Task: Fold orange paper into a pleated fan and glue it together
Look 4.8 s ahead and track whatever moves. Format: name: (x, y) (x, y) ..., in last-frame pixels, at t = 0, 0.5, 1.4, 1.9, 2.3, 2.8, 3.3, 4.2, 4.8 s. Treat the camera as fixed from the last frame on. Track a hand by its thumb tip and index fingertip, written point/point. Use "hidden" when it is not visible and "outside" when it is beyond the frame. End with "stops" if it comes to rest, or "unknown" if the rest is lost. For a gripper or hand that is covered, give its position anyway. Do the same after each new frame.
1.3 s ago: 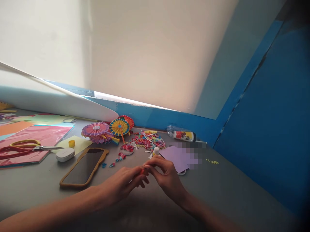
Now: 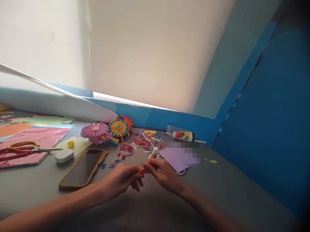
orange pleated paper fan: (142, 171) (142, 175) (144, 173) (142, 180) (143, 177) (144, 169) (142, 165) (135, 185) (135, 185)
thin white tape roll: (180, 171) (180, 171) (180, 171) (180, 171) (180, 171) (180, 171) (180, 171) (172, 176) (134, 160)
left hand: (144, 175)/(145, 181) (146, 178)/(148, 187) (144, 179)/(143, 188) (148, 186)/(152, 186) (147, 182)/(150, 188) (143, 174)/(145, 181) (140, 167)/(142, 168) (143, 179)/(153, 166) (142, 178)/(145, 177)
right hand: (144, 165)/(147, 176) (142, 171)/(147, 184) (145, 163)/(154, 174) (144, 169)/(153, 179) (144, 172)/(153, 182) (147, 161)/(150, 170) (145, 164)/(145, 166) (185, 183)/(183, 187) (142, 168)/(141, 152)

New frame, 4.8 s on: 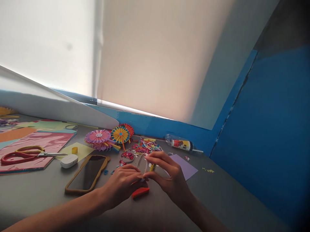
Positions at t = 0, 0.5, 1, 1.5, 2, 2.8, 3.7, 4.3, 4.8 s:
orange pleated paper fan: (140, 191) (140, 191) (140, 191) (140, 191) (140, 191) (142, 192) (147, 181) (147, 179) (147, 175)
thin white tape roll: (142, 165) (141, 163) (134, 154) (139, 161) (140, 159) (158, 195) (152, 163) (144, 179) (165, 205)
left hand: (145, 184)/(148, 183) (145, 179)/(141, 181) (137, 164)/(135, 167) (141, 172)/(139, 177) (139, 167)/(140, 172) (147, 192)/(158, 181) (143, 177)/(145, 176) (143, 175)/(146, 174) (141, 173)/(145, 170)
right hand: (146, 174)/(146, 159) (153, 171)/(160, 173) (192, 155)/(208, 142) (149, 171)/(145, 174) (162, 176)/(156, 162) (158, 205)/(162, 174) (153, 178)/(150, 154) (158, 181)/(153, 157) (152, 189)/(148, 165)

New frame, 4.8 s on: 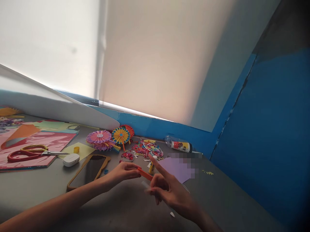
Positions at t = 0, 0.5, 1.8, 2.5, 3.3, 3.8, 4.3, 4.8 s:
orange pleated paper fan: (145, 174) (145, 177) (146, 179) (146, 179) (145, 181) (146, 167) (143, 156) (144, 158)
thin white tape roll: (160, 200) (182, 191) stops
left hand: (140, 172)/(144, 170) (142, 175)/(146, 175) (144, 177)/(151, 178) (144, 177)/(150, 177) (145, 179)/(146, 180) (142, 170)/(146, 167) (136, 157)/(137, 152) (137, 158)/(138, 154)
right hand: (149, 187)/(146, 165) (151, 176)/(150, 174) (153, 177)/(151, 177) (153, 177)/(150, 180) (150, 180)/(149, 180) (149, 174)/(150, 167) (161, 161)/(160, 165) (164, 159)/(162, 163)

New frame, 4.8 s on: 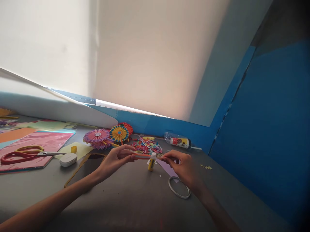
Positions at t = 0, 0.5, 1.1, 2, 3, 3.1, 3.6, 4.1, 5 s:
orange pleated paper fan: (142, 156) (142, 158) (143, 170) (140, 167) (139, 174) (139, 176) (135, 173) (130, 180) (134, 176)
short strip of white tape: (151, 158) (150, 159) (146, 172) (142, 176) (141, 170) (141, 173) (143, 172) (133, 182) (133, 175)
left hand: (135, 156)/(136, 152) (135, 157)/(136, 154) (137, 165)/(139, 160) (140, 188)/(148, 170) (139, 168)/(146, 181) (139, 164)/(142, 179) (138, 165)/(136, 173) (137, 167)/(132, 178) (136, 166)/(144, 167)
right hand: (162, 156)/(161, 160) (162, 156)/(160, 160) (156, 169)/(155, 174) (146, 176)/(143, 180) (148, 173)/(146, 181) (148, 173)/(146, 181) (152, 174)/(153, 181) (142, 181)/(141, 189) (143, 176)/(137, 179)

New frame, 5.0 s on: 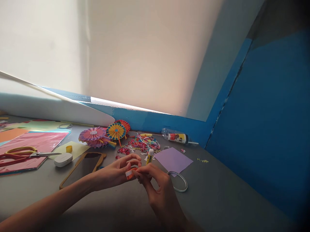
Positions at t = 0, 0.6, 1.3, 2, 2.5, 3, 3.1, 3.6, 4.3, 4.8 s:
orange pleated paper fan: (131, 173) (135, 165) (140, 155) (139, 152) (138, 159) (140, 163) (140, 164) (131, 153) (136, 184) (136, 184)
short strip of white tape: (129, 173) (129, 167) (137, 157) (142, 156) (145, 159) hidden hidden hidden hidden hidden
left hand: (132, 163)/(140, 164) (135, 161)/(139, 159) (136, 156)/(141, 152) (132, 152)/(137, 146) (139, 165)/(136, 161) (139, 163)/(141, 173) (139, 162)/(139, 174) (131, 149)/(135, 154) (141, 171)/(142, 170) (138, 161)/(137, 166)
right hand: (139, 173)/(134, 176) (140, 168)/(135, 170) (142, 161)/(138, 157) (145, 160)/(147, 157) (147, 160)/(146, 160) (144, 163)/(141, 165) (143, 164)/(141, 165) (160, 160)/(157, 161) (149, 158)/(138, 166) (145, 159)/(145, 150)

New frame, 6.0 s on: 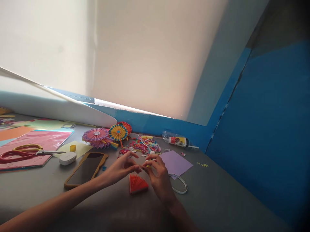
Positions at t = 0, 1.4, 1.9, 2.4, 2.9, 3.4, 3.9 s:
orange pleated paper fan: (138, 184) (138, 161) (141, 165) stops
left hand: (139, 166)/(140, 159) (138, 161)/(128, 146) (137, 167)/(134, 145) (139, 168)/(135, 149) stops
right hand: (145, 166)/(144, 167) (141, 169)/(156, 147) (152, 162)/(163, 144) (147, 161)/(142, 164) stops

